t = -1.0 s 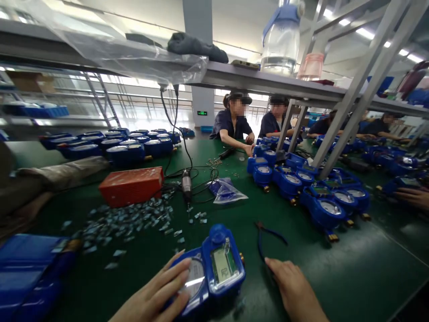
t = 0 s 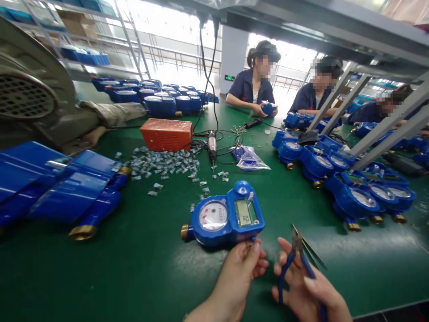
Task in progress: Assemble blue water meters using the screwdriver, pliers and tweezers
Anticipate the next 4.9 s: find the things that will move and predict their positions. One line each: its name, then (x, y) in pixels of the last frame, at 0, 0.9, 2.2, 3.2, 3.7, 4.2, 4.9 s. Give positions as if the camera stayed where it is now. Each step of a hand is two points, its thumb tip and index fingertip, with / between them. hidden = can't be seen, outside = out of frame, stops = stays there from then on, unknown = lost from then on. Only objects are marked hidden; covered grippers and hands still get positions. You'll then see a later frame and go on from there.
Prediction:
blue water meter: (227, 217) (227, 217) (227, 224) hidden hidden (226, 223) (237, 222)
blue-handled cutting pliers: (299, 259) (273, 268) (277, 235) hidden hidden (275, 223) (284, 265)
small pale-blue seal tag: (255, 241) (240, 249) (219, 297) hidden hidden hidden hidden
left hand: (260, 243)/(262, 243) (253, 254)/(256, 254) (225, 292)/(229, 295) (223, 194)/(228, 187) (192, 204)/(204, 198) (183, 197)/(184, 179) (238, 215)/(237, 190)
right hand: (311, 274)/(287, 242) (269, 289)/(262, 278) (263, 238)/(263, 222) unknown

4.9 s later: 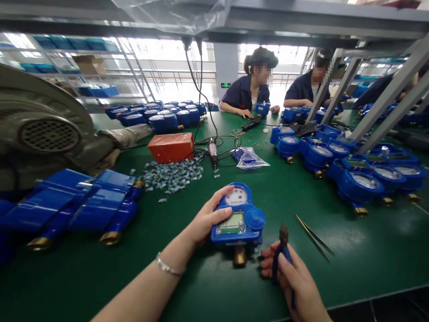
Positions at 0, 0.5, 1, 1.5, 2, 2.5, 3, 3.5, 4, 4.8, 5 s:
blue water meter: (237, 217) (246, 219) (246, 219) (246, 219) (246, 219) (246, 219) (246, 219) (245, 215) (253, 226) stops
blue-handled cutting pliers: (284, 253) (282, 280) (276, 282) (270, 278) (272, 290) (289, 257) (280, 185) (281, 194) stops
brass-colored tweezers: (314, 236) (314, 236) (314, 236) (314, 236) (314, 236) (314, 236) (313, 233) (313, 230) (305, 274) (295, 286) (287, 295)
small pale-blue seal tag: (257, 250) (256, 259) (257, 262) (254, 261) (230, 256) (205, 250) hidden hidden hidden hidden hidden
left hand: (234, 211)/(235, 190) (223, 234)/(215, 221) (255, 266)/(256, 265) (251, 265)/(255, 267) (248, 266)/(255, 264) (204, 251)/(204, 252) (243, 251)/(218, 218) (253, 242)/(236, 216) (250, 281)/(239, 218) (253, 267)/(237, 221) (253, 266)/(237, 222)
right hand: (280, 257)/(271, 250) (283, 298)/(271, 286) (281, 303)/(271, 299) (273, 296)/(273, 306) (274, 314)/(274, 313) (285, 270)/(285, 257) (275, 189)/(283, 179) (321, 241)/(317, 236) (290, 275)/(288, 272) (271, 274)/(269, 268) (266, 277)/(263, 272)

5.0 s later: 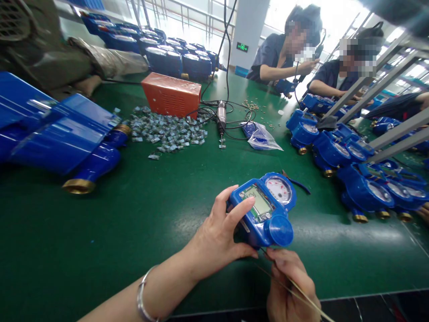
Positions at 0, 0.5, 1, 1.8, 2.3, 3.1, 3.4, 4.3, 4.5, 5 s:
blue water meter: (265, 207) (270, 216) (266, 208) (262, 200) stops
brass-colored tweezers: (300, 292) (303, 302) (294, 274) (306, 250) (313, 272) (312, 281) (300, 241) (306, 261) (308, 280) (308, 268)
left hand: (253, 250)/(252, 201) (254, 248)/(263, 221) (254, 244)/(256, 206) (257, 247)/(248, 198) (256, 243)/(251, 200) (255, 238)/(253, 202) (256, 239)/(251, 199) (258, 242)/(253, 198) (259, 243)/(253, 197) (256, 240)/(254, 199)
right hand: (277, 268)/(279, 265) (274, 272)/(269, 265) (273, 259)/(267, 253) (283, 244)/(277, 240) (284, 255)/(280, 249) (279, 256)/(274, 246) (282, 242)/(276, 240) (285, 252)/(279, 244) (281, 262)/(279, 251) (284, 255)/(278, 247)

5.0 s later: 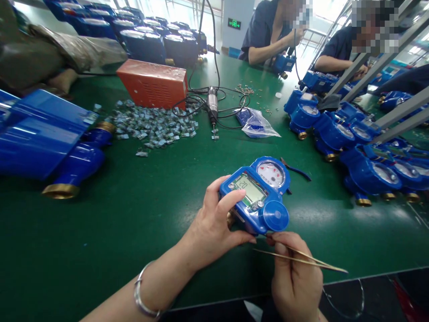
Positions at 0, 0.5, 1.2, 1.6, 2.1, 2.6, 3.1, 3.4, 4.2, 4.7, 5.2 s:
blue water meter: (258, 194) (260, 198) (258, 195) (257, 197) (254, 193) (255, 178) (257, 179) (256, 177) (249, 182) (245, 187) (246, 189)
brass-colored tweezers: (305, 259) (296, 260) (287, 231) (285, 237) (299, 236) (303, 238) (299, 237) (296, 234) (297, 166) (296, 198) (292, 208)
left hand: (251, 234)/(244, 194) (250, 233)/(245, 198) (253, 237)/(246, 205) (248, 240)/(256, 245) (227, 255)/(229, 247) (221, 201)/(227, 198) (243, 218)/(229, 216) (237, 209)/(233, 214) (250, 213)/(250, 211) (244, 209)/(246, 223) (247, 210)/(251, 233)
right hand: (279, 249)/(273, 242) (274, 251)/(265, 243) (276, 226)/(271, 228) (276, 235)/(270, 233) (301, 230)/(296, 233) (301, 234)/(294, 233) (293, 233)/(287, 233) (291, 231)/(283, 232) (295, 163)/(285, 168) (276, 201)/(267, 200) (269, 208)/(259, 208)

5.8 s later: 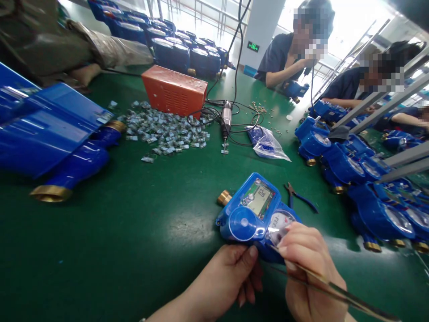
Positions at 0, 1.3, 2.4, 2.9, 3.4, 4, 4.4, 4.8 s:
blue water meter: (258, 217) (257, 203) (256, 214) stops
brass-colored tweezers: (328, 288) (303, 211) (291, 217) (291, 206) (298, 208) (359, 245) (359, 243) (320, 302)
tiny blue plastic plug: hidden hidden hidden (253, 275) (255, 281) (254, 282) (242, 277) hidden
left hand: (259, 244)/(261, 275) (259, 231)/(258, 235) (251, 235)/(249, 255) (261, 245)/(274, 267) (260, 249)/(278, 272) (258, 251)/(273, 273) (249, 272)/(255, 267) (242, 259)/(245, 257)
right hand: (291, 259)/(280, 259) (285, 219)/(277, 218) (274, 227)/(267, 235) (274, 218)/(270, 232) (279, 220)/(273, 232) (322, 254)/(312, 262) (348, 238)/(336, 237) (303, 298)/(293, 295)

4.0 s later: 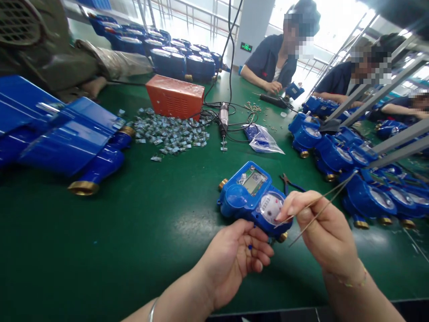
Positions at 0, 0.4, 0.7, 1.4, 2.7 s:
brass-colored tweezers: (320, 203) (334, 211) (306, 263) hidden (325, 259)
tiny blue plastic plug: (250, 247) (241, 245) hidden hidden hidden
left hand: (253, 225)/(265, 239) (246, 242)/(252, 237) (241, 232)/(243, 231) (228, 258)/(229, 264) (254, 216)/(259, 203)
right hand: (297, 214)/(288, 219) (325, 209)/(316, 210) (292, 261)/(284, 259) unknown

